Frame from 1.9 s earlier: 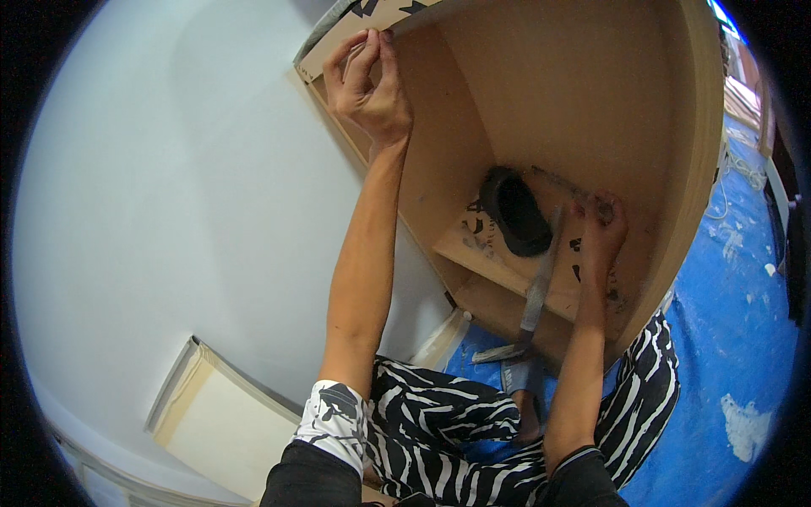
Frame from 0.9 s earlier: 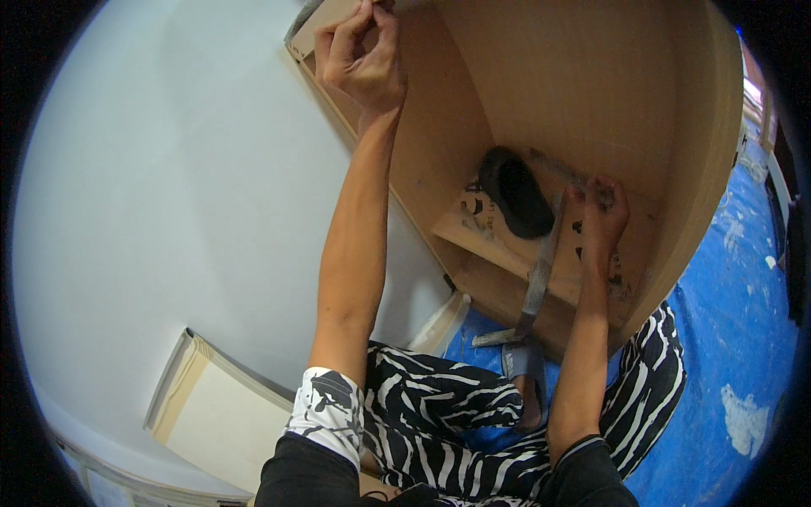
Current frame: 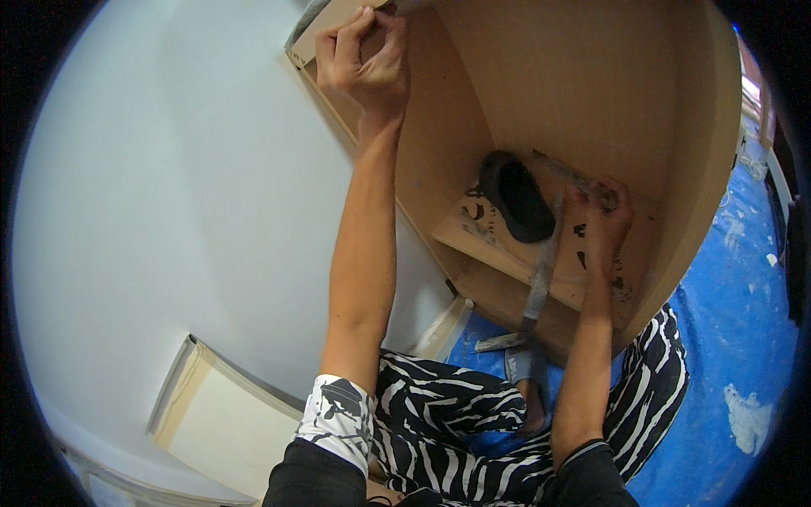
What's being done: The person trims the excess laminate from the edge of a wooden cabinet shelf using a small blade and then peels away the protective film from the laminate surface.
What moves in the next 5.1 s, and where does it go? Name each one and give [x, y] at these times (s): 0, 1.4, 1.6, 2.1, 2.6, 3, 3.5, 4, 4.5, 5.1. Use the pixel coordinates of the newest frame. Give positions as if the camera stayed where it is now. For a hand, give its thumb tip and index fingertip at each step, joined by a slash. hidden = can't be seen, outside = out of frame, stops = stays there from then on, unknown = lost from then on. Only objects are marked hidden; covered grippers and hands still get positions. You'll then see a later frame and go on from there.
metal utility knife: [578, 179] [583, 176] [587, 176] [593, 174] [589, 172] [588, 173] [573, 175] [566, 188] [562, 179] [434, 118]
left hand: [392, 12]/[375, 7] [381, 19]/[369, 21] [383, 18]/[376, 29] [382, 21]/[370, 30] [367, 24]/[363, 39] [355, 73]/[355, 83] [386, 90]/[399, 96] [415, 58]/[389, 48] [395, 29]/[375, 30] [272, 55]/[253, 34]
right hand: [595, 184]/[597, 180] [601, 185]/[607, 178] [603, 185]/[611, 178] [607, 184]/[615, 176] [604, 184]/[615, 175] [604, 183]/[614, 175] [596, 185]/[603, 180] [578, 191]/[584, 186] [592, 195]/[601, 187] [452, 149]/[447, 134]

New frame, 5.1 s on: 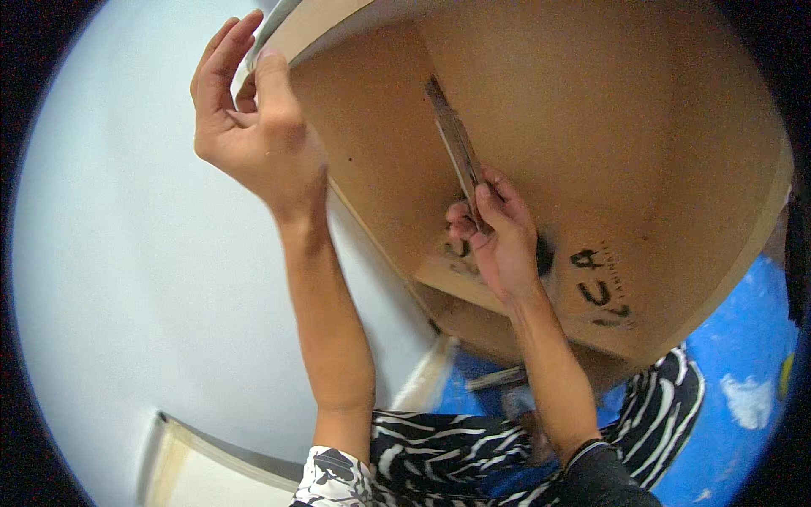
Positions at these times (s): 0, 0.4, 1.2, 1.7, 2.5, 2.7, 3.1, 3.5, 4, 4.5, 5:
metal utility knife: [460, 152] [416, 121] [247, 130] [226, 92] [228, 87] [232, 84] [230, 89] [228, 90] stops
left hand: [275, 53]/[251, 20] [285, 48]/outside [220, 135]/[241, 144] [194, 125]/[205, 96] [189, 131]/[201, 108] [185, 131]/[200, 102] [191, 128]/[204, 108] [186, 128]/[193, 119] stops
right hand: [485, 190]/[473, 170] [413, 159]/[416, 132] [287, 81]/[261, 90] [261, 58]/[262, 57] [262, 52]/[257, 58] [262, 54]/[259, 59] [265, 53]/[249, 65] [259, 61]/[253, 68] [252, 60]/[250, 69] stops

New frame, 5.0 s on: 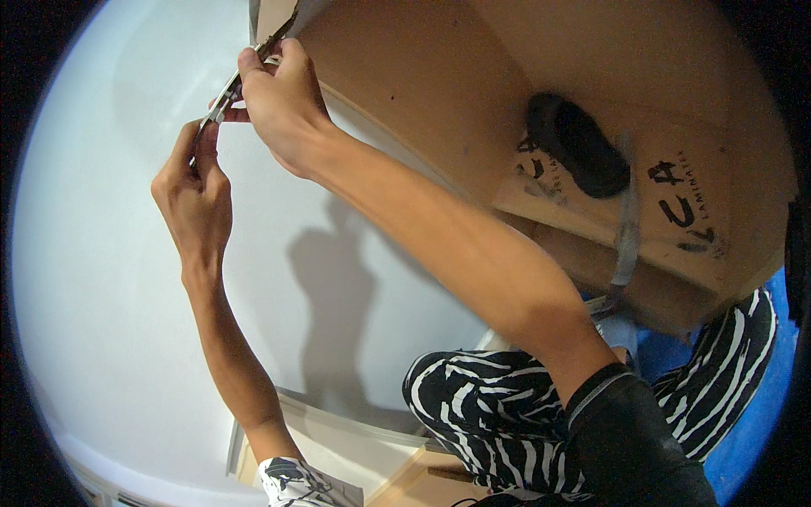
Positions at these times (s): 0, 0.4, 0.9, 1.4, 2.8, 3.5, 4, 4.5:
metal utility knife: [233, 87] [231, 85] [232, 86] [228, 85] [236, 84] [227, 75] [238, 77] [232, 70]
right hand: [247, 55]/[252, 61] [245, 49]/[248, 58] [246, 46]/[252, 55] [246, 44]/[251, 55] [253, 39]/[257, 51] [247, 26]/[252, 43] [255, 24]/[255, 43] [249, 23]/[249, 44]

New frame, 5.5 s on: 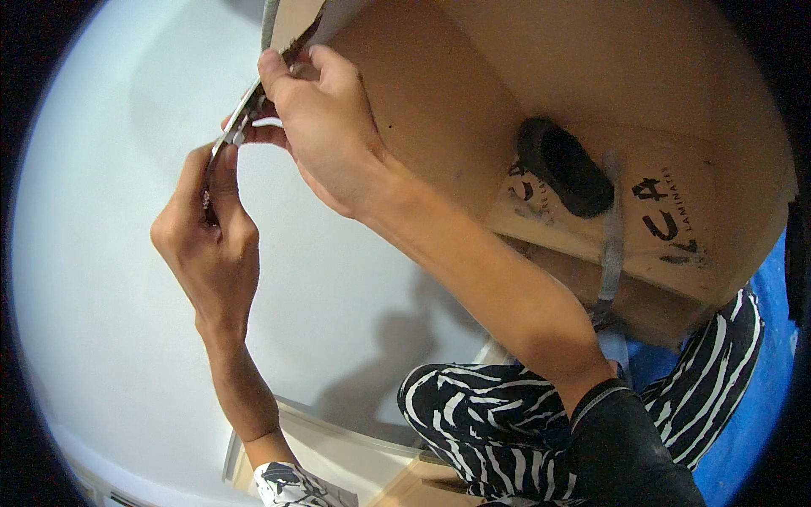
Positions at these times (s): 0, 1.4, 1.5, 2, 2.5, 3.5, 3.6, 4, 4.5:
metal utility knife: [250, 104] [261, 94] [258, 86] [251, 70] [244, 71] [251, 62] stops
left hand: [226, 157]/[230, 151] [236, 146]/[243, 139] [236, 138]/[242, 132] [223, 129]/[232, 116] [219, 127]/[227, 111] [220, 122]/[232, 107] [221, 123]/[232, 110] [219, 109]/[226, 105] [227, 106]/[238, 103]
right hand: [270, 55]/[264, 73] [283, 41]/[273, 60] [283, 35]/[272, 53] [287, 9]/[270, 37] outside/[278, 27] [281, 0]/[277, 30] [282, 1]/[278, 31] [287, 0]/[286, 23] outside/[278, 26]

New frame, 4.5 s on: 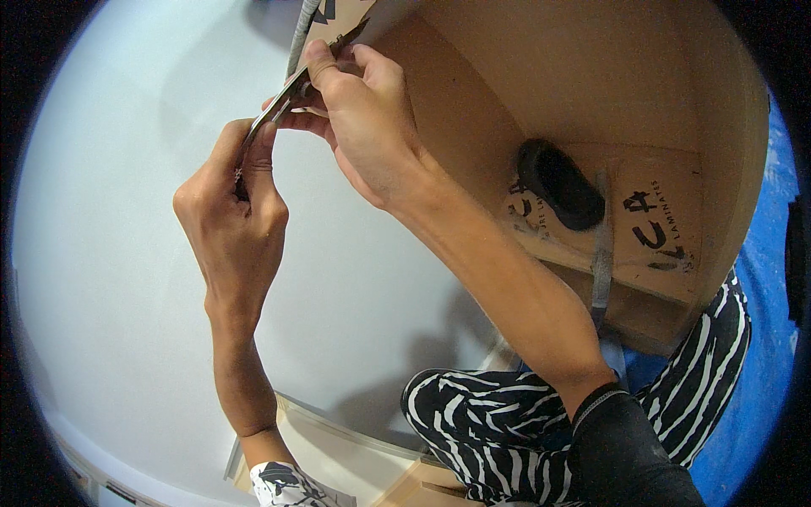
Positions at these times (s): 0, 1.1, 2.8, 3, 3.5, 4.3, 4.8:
metal utility knife: [286, 95] [286, 92] [277, 85] [294, 92] [281, 89] [416, 127] [379, 20]
left hand: [266, 134]/[273, 132] [264, 133]/[270, 134] [248, 125]/[255, 129] [261, 137]/[268, 135] [251, 131]/[256, 135] [374, 189]/[363, 159] [357, 60]/[309, 14]
right hand: [319, 46]/[304, 67] [317, 44]/[303, 67] [314, 26]/[310, 46] [327, 37]/[320, 56] [311, 37]/[305, 58] [409, 89]/[409, 86] [380, 31]/[381, 25]

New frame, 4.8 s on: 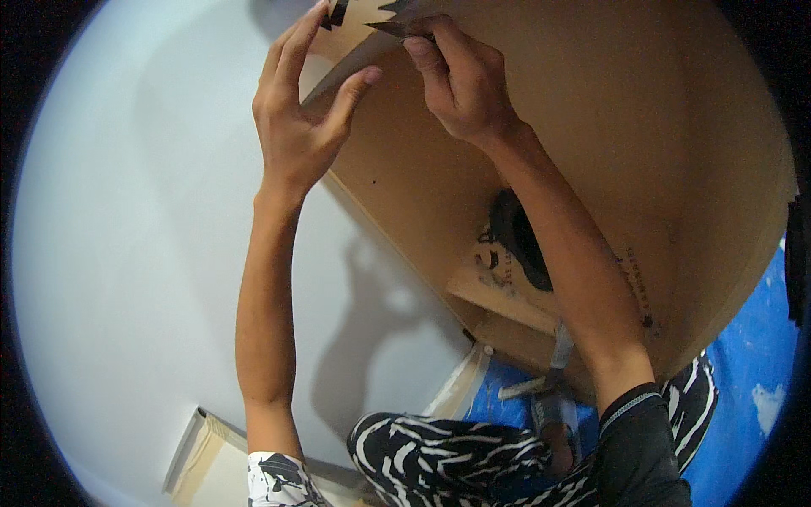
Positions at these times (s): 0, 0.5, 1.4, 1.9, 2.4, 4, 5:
metal utility knife: [408, 30] [432, 21] [438, 7] [425, 6] [425, 7] [524, 97] [564, 161]
left hand: [372, 69]/[335, 2] [371, 42]/outside [334, 75]/[294, 46] [329, 77]/[294, 48] [331, 75]/[296, 49] [386, 25]/outside [391, 270]/[407, 237]
right hand: [407, 43]/[409, 36] [416, 24]/[419, 18] [412, 24]/[422, 21] [405, 23]/[424, 27] [405, 21]/[424, 27] [511, 97]/[520, 113] [528, 127]/[537, 135]

